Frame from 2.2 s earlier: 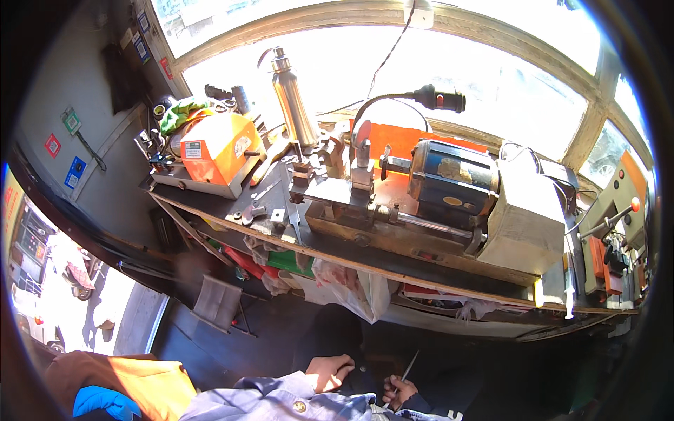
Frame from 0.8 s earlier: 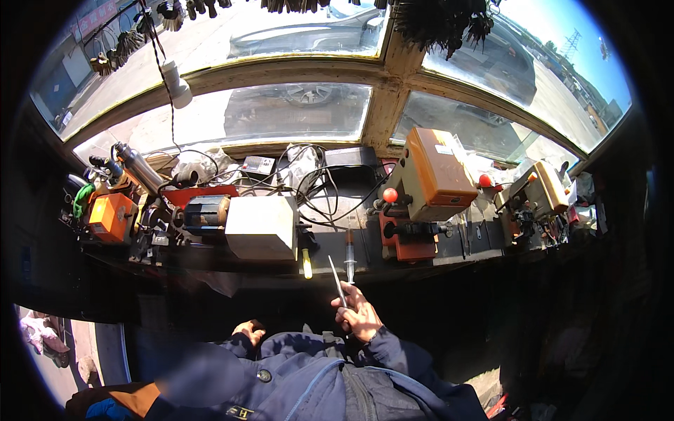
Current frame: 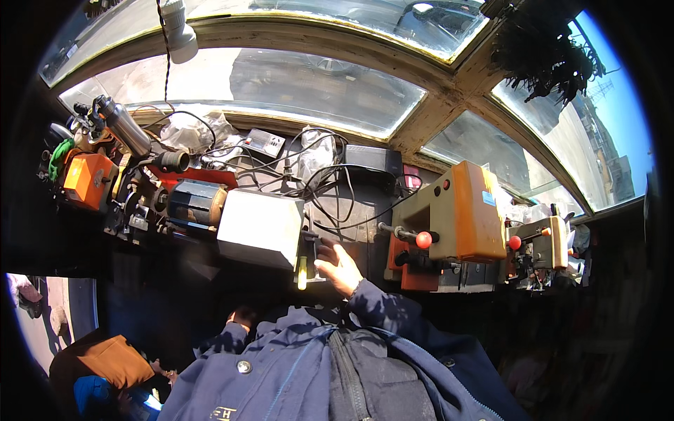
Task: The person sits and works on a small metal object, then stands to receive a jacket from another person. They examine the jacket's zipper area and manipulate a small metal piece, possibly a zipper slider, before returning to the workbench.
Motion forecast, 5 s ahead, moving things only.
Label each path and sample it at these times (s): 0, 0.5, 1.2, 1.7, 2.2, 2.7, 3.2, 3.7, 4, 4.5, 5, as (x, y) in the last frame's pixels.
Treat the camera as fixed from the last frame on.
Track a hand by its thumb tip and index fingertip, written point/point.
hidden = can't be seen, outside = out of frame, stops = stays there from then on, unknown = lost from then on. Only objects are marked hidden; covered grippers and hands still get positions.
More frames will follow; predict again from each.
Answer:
left hand: (254, 316)/(250, 311) (292, 345)/(292, 344) (280, 371)/(289, 376) (299, 411)/(298, 410) (318, 402)/(324, 398) (328, 408)/(337, 409) (338, 420)/(334, 420) (336, 420)/(335, 417) (335, 418)/(338, 416) outside outside
right hand: (314, 263)/(320, 239) (338, 286)/(325, 276) (316, 340)/(330, 339) (308, 384)/(289, 372) (303, 384)/(312, 376) (305, 311)/(311, 301) (310, 343)/(294, 335) (313, 354)/(304, 347) (315, 361)/(310, 355) (313, 364)/(317, 356) (303, 379)/(305, 367)

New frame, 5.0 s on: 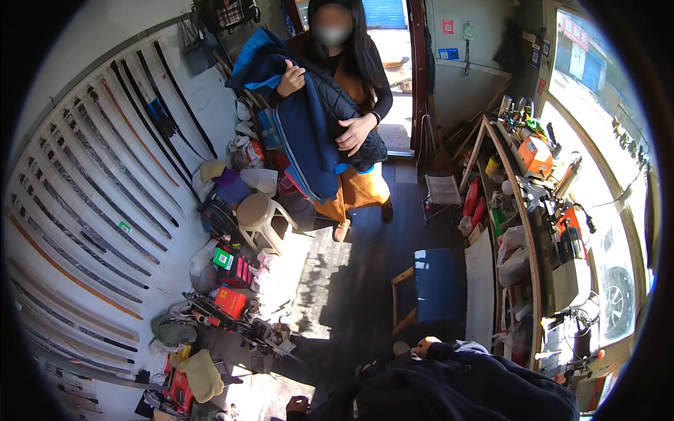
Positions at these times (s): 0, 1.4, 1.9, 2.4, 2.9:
left hand: (305, 397)/(301, 396) (336, 399)/(328, 398) stops
right hand: (410, 351)/(418, 353) (423, 324)/(429, 325) (419, 329)/(425, 327) stops

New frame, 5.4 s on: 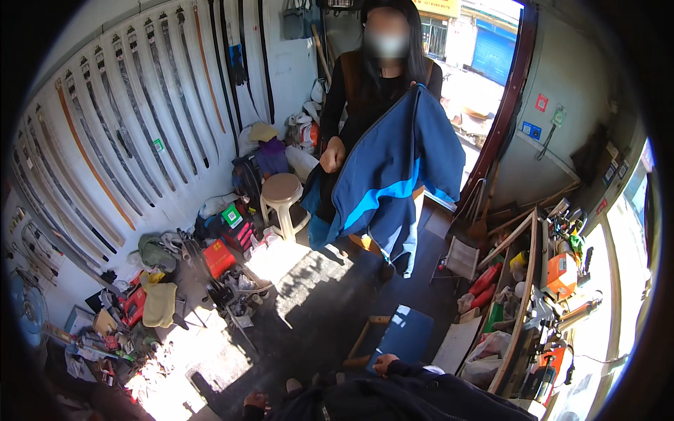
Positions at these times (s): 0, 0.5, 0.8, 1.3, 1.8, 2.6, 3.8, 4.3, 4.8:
left hand: (267, 395)/(264, 394) (269, 396)/(266, 395) (269, 396)/(266, 394) (270, 401)/(267, 400) (269, 403)/(266, 403) stops

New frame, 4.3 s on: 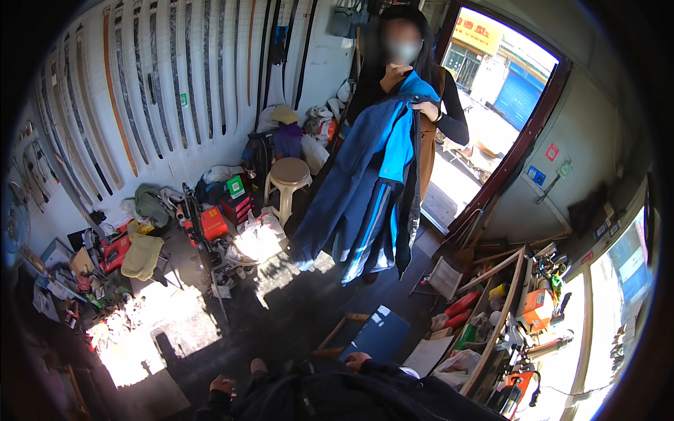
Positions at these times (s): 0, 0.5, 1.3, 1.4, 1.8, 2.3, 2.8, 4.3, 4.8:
navy and bright blue jacket: (371, 179) (371, 179) (371, 179) (371, 179) (371, 179) (371, 179) (371, 179) (376, 203) (368, 226)
left hand: (235, 382)/(233, 378) (234, 381)/(232, 379) (233, 379)/(231, 378) (233, 379)/(231, 377) (237, 381)/(233, 379) (239, 382)/(234, 380) (237, 382)/(233, 380) (290, 291)/(284, 275) (303, 313)/(299, 311)
right hand: (346, 365)/(343, 361) (345, 363)/(342, 358) (343, 362)/(339, 357) (343, 363)/(340, 358) (346, 364)/(342, 361) (349, 364)/(345, 361) (348, 362)/(344, 359) (318, 266)/(315, 249) (311, 310)/(310, 295)

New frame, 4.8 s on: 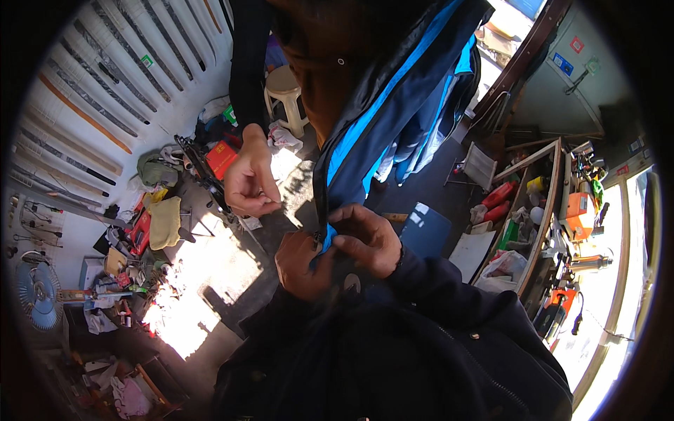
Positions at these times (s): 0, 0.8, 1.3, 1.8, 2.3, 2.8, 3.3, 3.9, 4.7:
navy and bright blue jacket: (390, 121) (526, 158) (538, 142) (561, 143) (503, 50) outside outside (423, 49) (463, 48)
left hand: (329, 246)/(324, 246) (324, 250)/(327, 238) (321, 247)/(327, 235) (323, 247)/(330, 234) (324, 240)/(326, 234) (275, 224)/(275, 221) (291, 165)/(281, 132) (256, 70)/(261, 64) (389, 30)/(410, 17)
right hand: (338, 241)/(333, 222) (340, 254)/(342, 243) (345, 239)/(341, 240) (356, 238)/(348, 240) (328, 237)/(333, 254) (424, 74)/(416, 89) (372, 41)/(365, 60) (468, 2)/(462, 7) (416, 29)/(409, 47)

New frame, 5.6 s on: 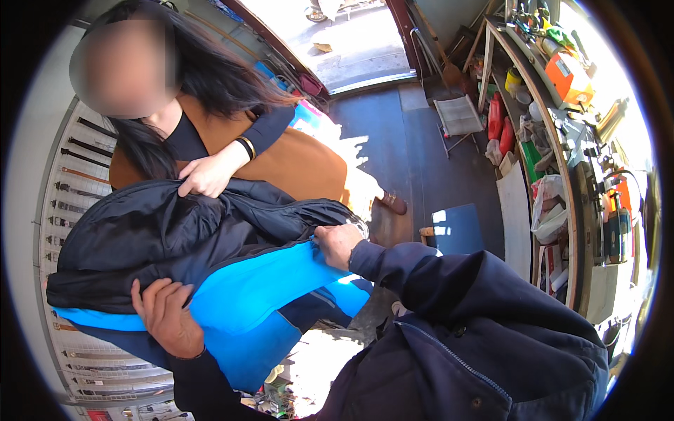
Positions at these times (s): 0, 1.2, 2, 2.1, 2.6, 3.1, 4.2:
navy and bright blue jacket: (211, 268) (229, 265) (276, 244) (276, 245) (260, 250) (265, 250) (268, 265)
left hand: (188, 296)/(186, 284) (216, 329)/(214, 326) (378, 291)/(378, 285) (377, 290)/(377, 286) (344, 323)/(344, 316) (363, 316)/(366, 310) (343, 331)/(345, 323)
right hand: (319, 242)/(322, 238) (387, 255)/(392, 256) (387, 295)/(388, 291) (388, 294)/(388, 290) (399, 275)/(396, 279) (381, 319)/(379, 317) (358, 327)/(358, 325)

